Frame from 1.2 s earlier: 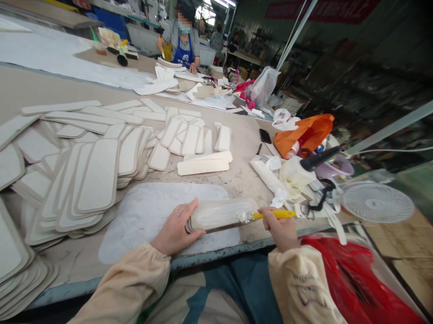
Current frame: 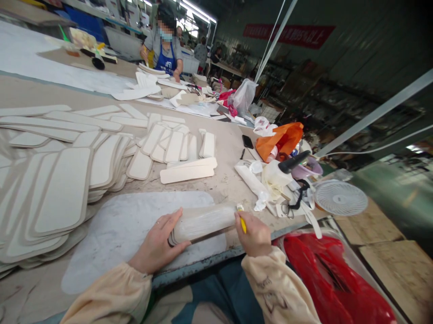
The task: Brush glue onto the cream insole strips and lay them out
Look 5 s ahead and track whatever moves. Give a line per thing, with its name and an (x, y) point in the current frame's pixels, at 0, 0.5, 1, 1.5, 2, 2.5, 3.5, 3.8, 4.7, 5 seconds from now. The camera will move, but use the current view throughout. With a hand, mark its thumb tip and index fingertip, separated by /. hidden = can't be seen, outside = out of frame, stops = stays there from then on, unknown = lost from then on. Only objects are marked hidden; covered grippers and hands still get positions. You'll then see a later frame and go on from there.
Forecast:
yellow-handled glue brush: (242, 219) (234, 222) (220, 222) (224, 218) (245, 217) (276, 211) (286, 214) (286, 214) (264, 212) (255, 211)
cream insole strip: (187, 174) (187, 174) (187, 174) (187, 174) (187, 174) (187, 174) (194, 169) (196, 168) (224, 217) (218, 217)
left hand: (187, 240)/(183, 210) (189, 245)/(180, 207) (189, 245)/(180, 206) (188, 242)/(180, 207) (186, 239)/(182, 209) (183, 241)/(183, 214) (181, 180)/(182, 174) (182, 173)/(181, 173) (201, 219)/(200, 210) (191, 219)/(186, 212)
right hand: (234, 219)/(234, 220) (226, 219)/(220, 222) (217, 214)/(213, 220) (224, 210)/(220, 216) (246, 210)/(241, 216) (278, 206)/(268, 207) (290, 208)/(277, 207) (288, 208)/(277, 207) (253, 210)/(258, 211) (246, 212)/(250, 212)

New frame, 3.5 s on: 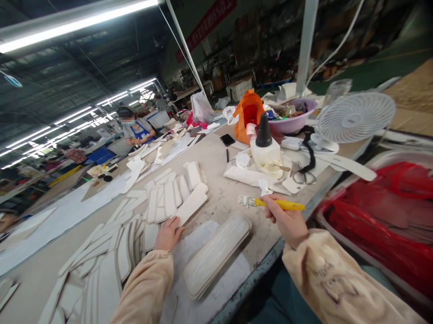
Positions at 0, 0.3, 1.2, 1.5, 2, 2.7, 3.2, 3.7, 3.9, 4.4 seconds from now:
yellow-handled glue brush: (271, 203) (272, 203) (252, 214) (247, 217) (246, 221) (246, 219) (242, 222) (236, 228) (247, 217) (246, 219)
cream insole strip: (189, 208) (187, 208) (218, 246) (217, 247) (217, 251) stops
left hand: (182, 227)/(182, 220) (175, 223)/(178, 222) (194, 265)/(197, 252) (191, 268)/(190, 259) (192, 270)/(190, 264) (192, 270)/(191, 267) stops
right hand: (267, 197)/(262, 200) (266, 198)/(262, 199) (239, 221)/(248, 216) (238, 225)/(244, 221) (239, 227)/(242, 223) (241, 224)/(242, 222) (237, 230)/(235, 227) (235, 239)/(232, 235) (242, 228)/(241, 222) (242, 228)/(240, 223)

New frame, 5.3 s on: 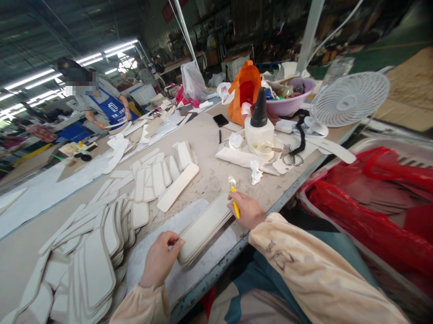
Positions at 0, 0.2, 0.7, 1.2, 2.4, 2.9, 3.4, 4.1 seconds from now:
yellow-handled glue brush: (235, 198) (234, 197) (235, 197) (241, 194) (248, 194) (249, 192) (255, 192) (263, 192)
grey-beige backing panel: hidden hidden hidden (207, 226) (228, 235) (233, 245) (236, 239) (236, 241)
cream insole strip: (205, 228) (205, 227) (205, 227) (207, 226) (231, 235) (238, 248) (247, 248) (253, 256)
left hand: (180, 239)/(178, 242) (180, 239)/(178, 241) (180, 239)/(178, 241) (183, 240)/(181, 238) (231, 262)/(233, 254) (238, 260)/(240, 256) (262, 293)/(268, 283) (272, 303)/(273, 293)
right hand: (230, 205)/(228, 201) (231, 205)/(227, 200) (232, 205)/(227, 200) (231, 203)/(236, 197) (233, 202)/(245, 196) (235, 201)/(245, 195) (240, 199)/(251, 193) (248, 201)/(258, 193)

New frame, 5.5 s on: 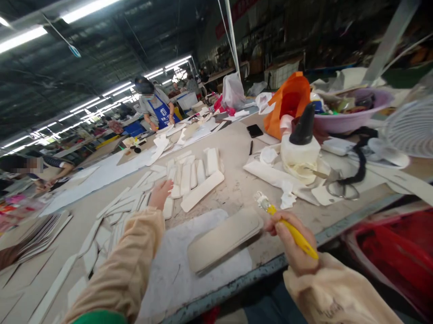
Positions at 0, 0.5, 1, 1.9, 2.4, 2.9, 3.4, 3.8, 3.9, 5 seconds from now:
yellow-handled glue brush: (284, 225) (265, 229) (228, 239) (221, 260) (251, 221) (198, 270) (210, 256) (231, 243) (206, 276) (248, 223)
left hand: (172, 181)/(174, 182) (206, 272)/(200, 244) (205, 270)/(195, 239) (206, 269)/(189, 237) (206, 269)/(189, 236) (205, 269)/(188, 237) (208, 274)/(189, 236) (206, 273)/(188, 236) stops
right hand: (279, 224)/(274, 221) (281, 211)/(271, 225) (224, 230)/(224, 238) (216, 256)/(221, 263) (243, 214)/(247, 222) (193, 265)/(197, 271) (206, 245)/(211, 253) (222, 241)/(225, 240) (200, 272)/(203, 272) (241, 218)/(248, 222)

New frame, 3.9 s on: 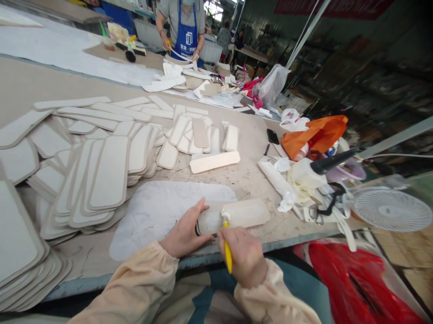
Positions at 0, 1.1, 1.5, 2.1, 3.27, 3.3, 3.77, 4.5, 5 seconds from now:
yellow-handled glue brush: (227, 241) (274, 212) (289, 212) (260, 227) (253, 227) (255, 223) (241, 224) (235, 218) (303, 212)
right hand: (222, 236)/(221, 237) (272, 206)/(269, 210) (287, 204)/(285, 210) (260, 223)/(255, 228) (246, 227)/(245, 220) (247, 225)/(247, 218) (242, 219)/(237, 224) (239, 209)/(234, 217) (319, 207)/(308, 214)

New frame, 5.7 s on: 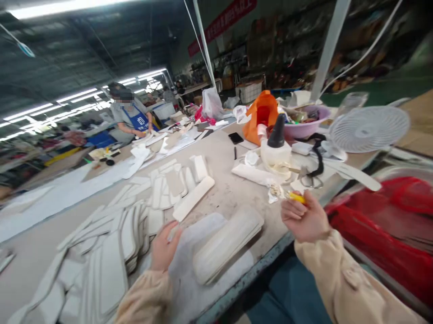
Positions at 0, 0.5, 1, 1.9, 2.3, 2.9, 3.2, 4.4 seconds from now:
yellow-handled glue brush: (289, 195) (299, 188) (310, 187) (288, 195) (274, 206) (259, 212) stops
cream insole strip: (194, 198) (194, 195) (195, 196) (195, 205) (228, 242) (227, 238) (226, 241) (225, 243)
left hand: (180, 230)/(178, 223) (185, 213)/(184, 210) (182, 211)/(182, 211) (170, 226)/(170, 224) (200, 254)/(202, 257) (200, 254)/(197, 253) (201, 255)/(198, 256) (201, 262)/(197, 256)
right hand: (304, 190)/(300, 196) (319, 185)/(314, 190) (329, 185)/(325, 188) (285, 195)/(282, 195) (259, 211)/(268, 207) (252, 214)/(253, 213) stops

